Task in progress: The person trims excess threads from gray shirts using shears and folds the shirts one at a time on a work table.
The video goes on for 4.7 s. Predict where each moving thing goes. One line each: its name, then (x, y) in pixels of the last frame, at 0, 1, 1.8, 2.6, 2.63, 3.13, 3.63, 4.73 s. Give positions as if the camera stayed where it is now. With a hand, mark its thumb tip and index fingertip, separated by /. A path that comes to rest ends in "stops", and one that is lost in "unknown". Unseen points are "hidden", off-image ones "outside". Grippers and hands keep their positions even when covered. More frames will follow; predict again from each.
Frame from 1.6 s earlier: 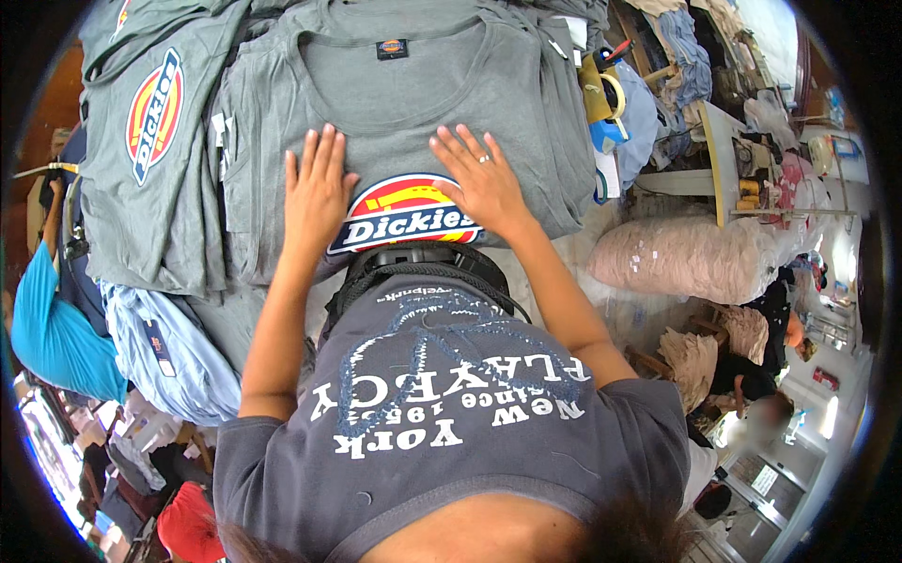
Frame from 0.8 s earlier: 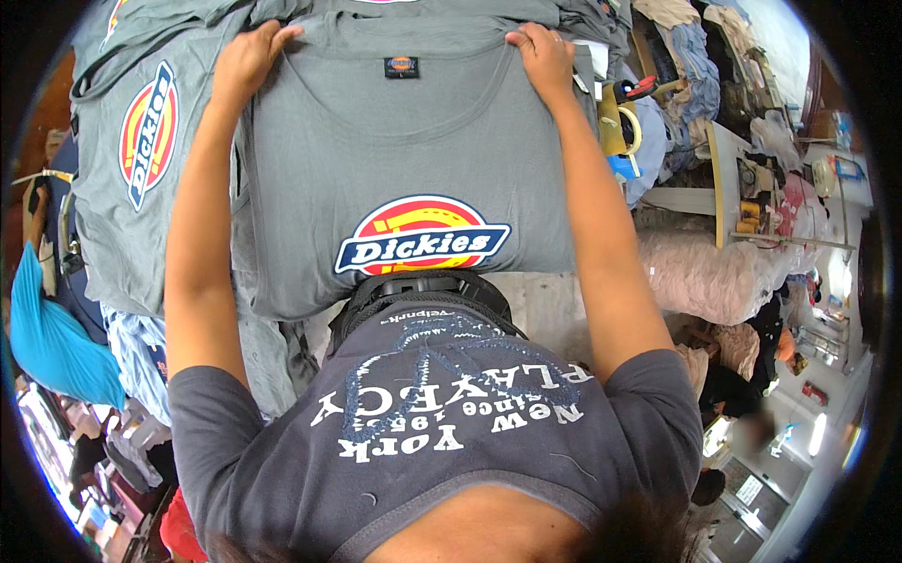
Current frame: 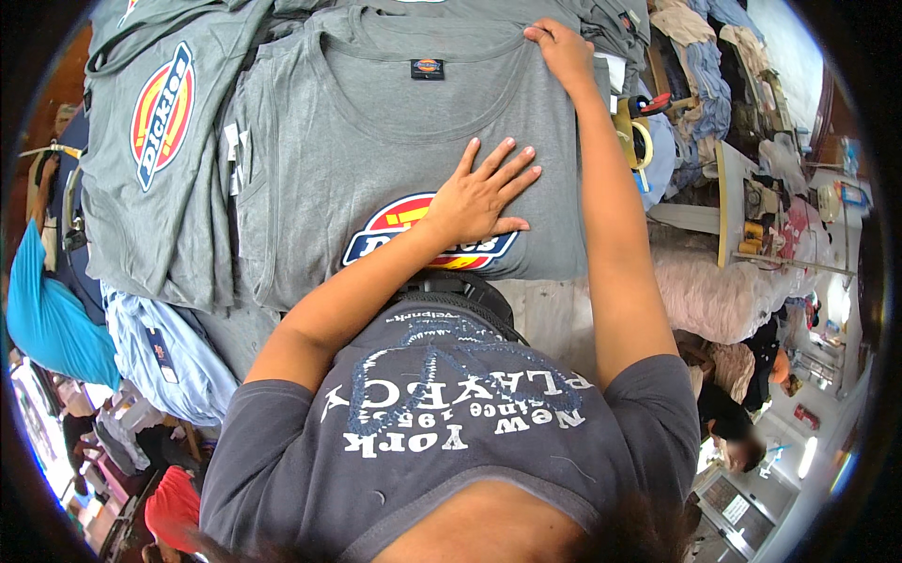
gray Dickies logo shirt: (426, 176) (424, 168) (427, 173) (426, 176) (429, 177) (432, 205) (428, 202) (423, 191)
left hand: (530, 228)/(541, 169) (327, 35)/(310, 22) (248, 109)/(236, 102) (242, 284)/(240, 292) (240, 284)/(238, 291) (262, 287)/(254, 279) (346, 152)/(331, 111) (508, 224)/(525, 180)
right hand: (529, 30)/(531, 28) (522, 27)/(529, 25) (578, 95)/(584, 80) (586, 266)/(594, 261) (590, 267)/(599, 263) (593, 266)/(600, 261) (496, 180)/(503, 144) (532, 76)/(537, 65)

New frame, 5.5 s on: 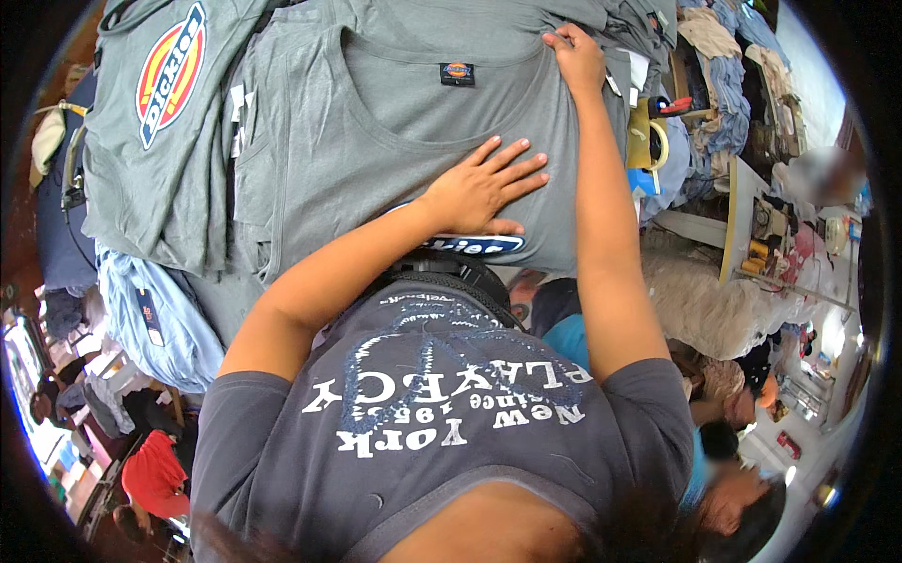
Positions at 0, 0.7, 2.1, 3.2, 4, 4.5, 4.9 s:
gray Dickies logo shirt: (434, 172) (434, 161) (432, 186) (393, 199) (423, 191) (424, 190) (448, 172)
left hand: (524, 228)/(547, 178) (338, 11)/(307, 17) (289, 175)/(293, 156) (302, 274)/(286, 275) (337, 302)/(335, 298) (272, 262)/(260, 251) (282, 260)/(276, 248)
right hand: (546, 36)/(559, 35) (548, 38)/(563, 36) (581, 178)/(579, 169) (408, 23)/(395, 13) (476, 50)/(460, 42) (554, 131)/(553, 108) (569, 269)/(575, 252)

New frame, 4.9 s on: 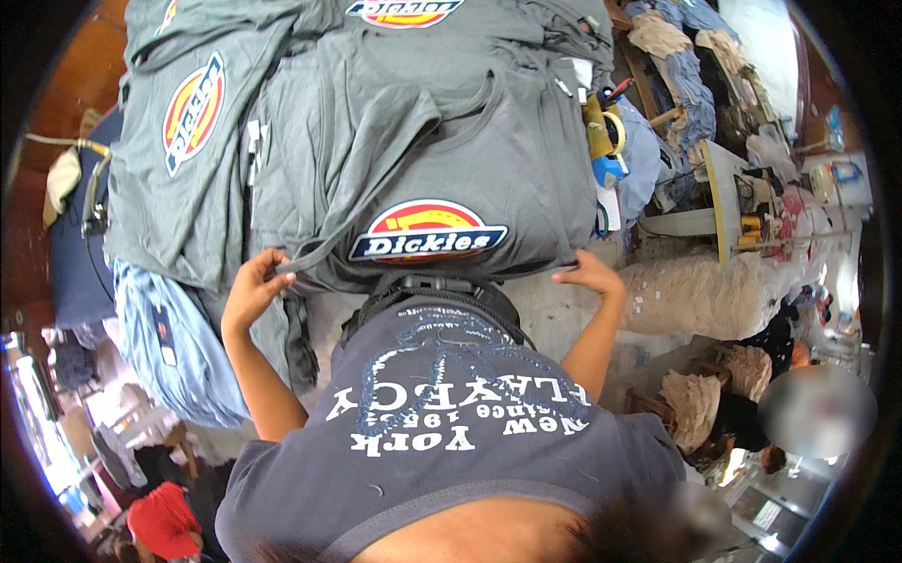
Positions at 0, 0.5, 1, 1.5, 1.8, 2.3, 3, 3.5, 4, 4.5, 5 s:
gray Dickies logo shirt: (434, 190) (431, 187) (413, 205) (378, 157) (304, 202) (229, 124) (178, 10) (178, 10) (178, 10) (178, 10) hidden
plain gray shirt: hidden hidden hidden hidden hidden hidden (441, 164) (441, 164) (422, 149) (434, 142) (424, 179)
left hand: (293, 278)/(287, 268) (281, 249)/(276, 239) (265, 183)/(252, 156) (95, 155)/(127, 98) (72, 221)/(48, 170) (49, 171)/(44, 135) (135, 112)/(121, 97) (324, 221)/(307, 191) (250, 212)/(254, 213) (180, 229)/(181, 224) (107, 62)/(106, 48)
right hand: (563, 271)/(566, 256) (559, 269)/(571, 272) (574, 198)/(589, 202) (728, 133)/(703, 96) (721, 147)/(710, 78) outside outside (539, 213)/(552, 186) (579, 217)/(596, 207) (664, 196)/(670, 186) (725, 45)/(723, 38)

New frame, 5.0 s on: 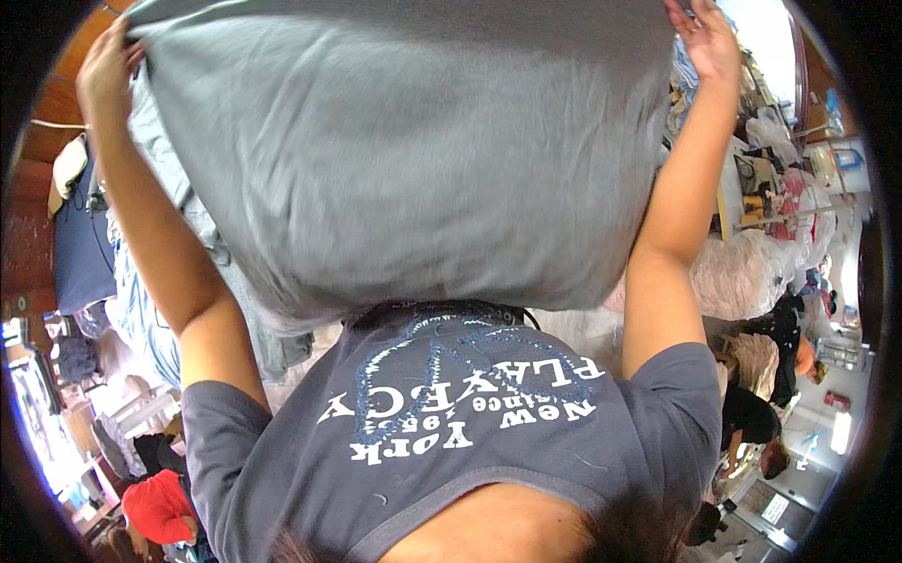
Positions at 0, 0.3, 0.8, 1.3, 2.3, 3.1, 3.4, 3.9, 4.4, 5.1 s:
plain gray shirt: (416, 148) (432, 110) (415, 136) (413, 104) (405, 109) (408, 112) (399, 112) (401, 109) (405, 115) (405, 118)
blue-handled scissors: hidden hidden hidden hidden (590, 174) (588, 180) (610, 180) (499, 204) (506, 218) (507, 220)
left hand: (118, 35)/(117, 25) (221, 26)/(209, 16) (264, 202)/(257, 203) (187, 98)/(183, 101) (347, 150)/(349, 154) (404, 172)/(401, 171) (412, 170)/(408, 160) (442, 190)/(435, 178) stops
right hand: outside (560, 10)/outside (556, 169)/(569, 165) (556, 143)/(568, 145) (479, 206)/(476, 198) (590, 184)/(594, 163) (597, 187)/(606, 172) (512, 233)/(510, 203) (509, 259)/(522, 219) (511, 259)/(518, 223)

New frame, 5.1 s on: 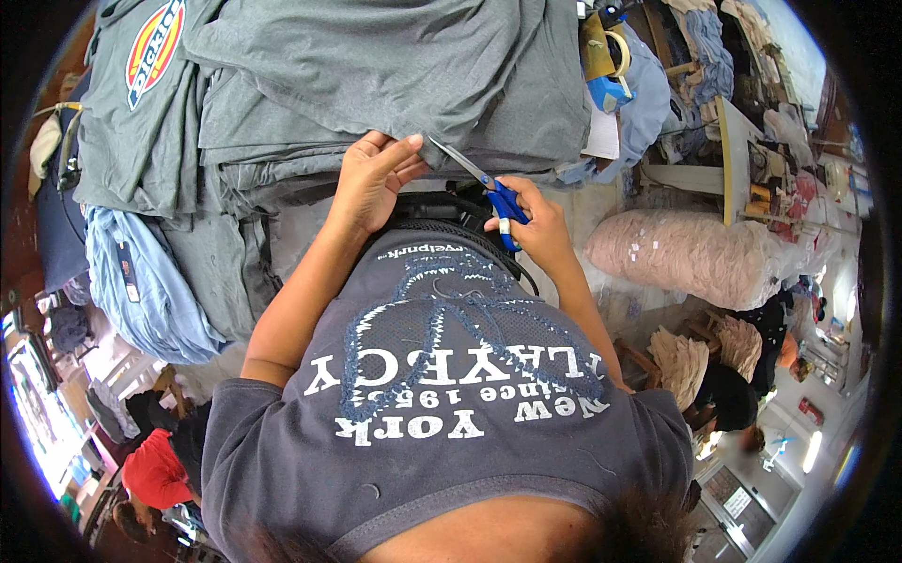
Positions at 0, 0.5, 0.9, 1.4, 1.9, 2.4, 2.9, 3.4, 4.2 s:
plain gray shirt: (392, 56) (389, 53) (387, 53) (387, 51) (383, 49) (380, 49) (378, 48) (377, 44) (376, 41)
blue-handled scissors: (490, 184) (473, 169) (474, 167) (475, 172) (469, 164) (462, 160) (451, 150) (440, 142) (425, 131)
left hand: (420, 145)/(412, 135) (428, 150)/(418, 127) (418, 143)/(404, 124) (411, 138)/(396, 112) (406, 135)/(390, 108) (400, 131)/(383, 106) (394, 131)/(372, 101) (385, 125)/(363, 95) (370, 115)/(346, 88)
right hand: (492, 226)/(504, 186) (479, 216)/(493, 172) (479, 214)/(497, 169) (478, 217)/(495, 175) (473, 209)/(489, 166) (469, 204)/(484, 162) (468, 192)/(475, 154) (454, 187)/(467, 143) (441, 179)/(456, 136)

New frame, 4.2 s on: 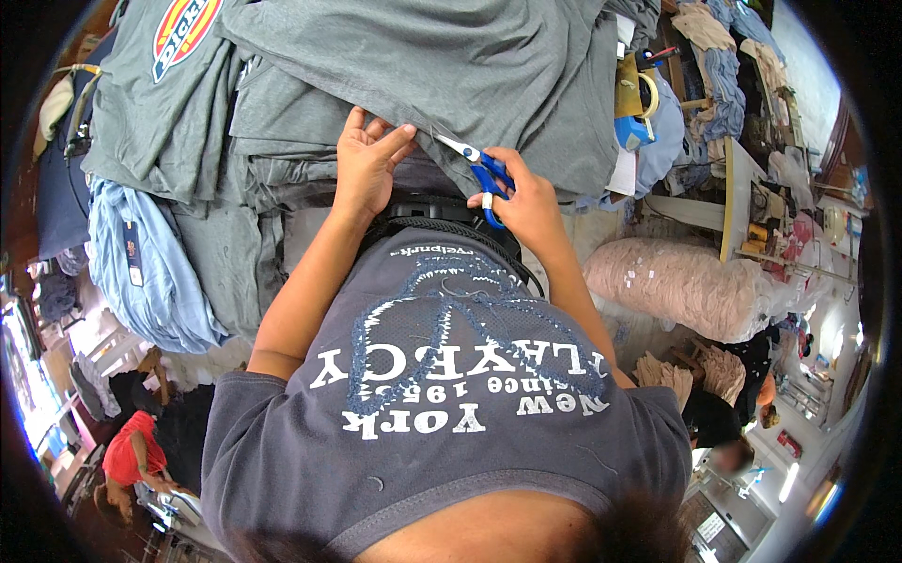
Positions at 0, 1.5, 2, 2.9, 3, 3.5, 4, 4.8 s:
plain gray shirt: (430, 53) (416, 43) (411, 42) (412, 57) (410, 57) (403, 63) stops
blue-handled scissors: (471, 153) (446, 136) (431, 123) (477, 148) (498, 154) (426, 138) (416, 139) (405, 135)
left hand: (415, 128)/(391, 96) (385, 112)/(361, 84) (379, 110)/(354, 82) (338, 93)/(334, 82) (348, 102)/(339, 83) (364, 126)/(350, 107) (356, 130)/(334, 98) (357, 134)/(332, 100)
right hand: (474, 200)/(493, 160) (452, 181)/(469, 139) (436, 170)/(455, 126) (496, 180)/(497, 149) (510, 186)/(514, 154) (431, 182)/(451, 140) (425, 183)/(440, 140) (415, 179)/(428, 134)

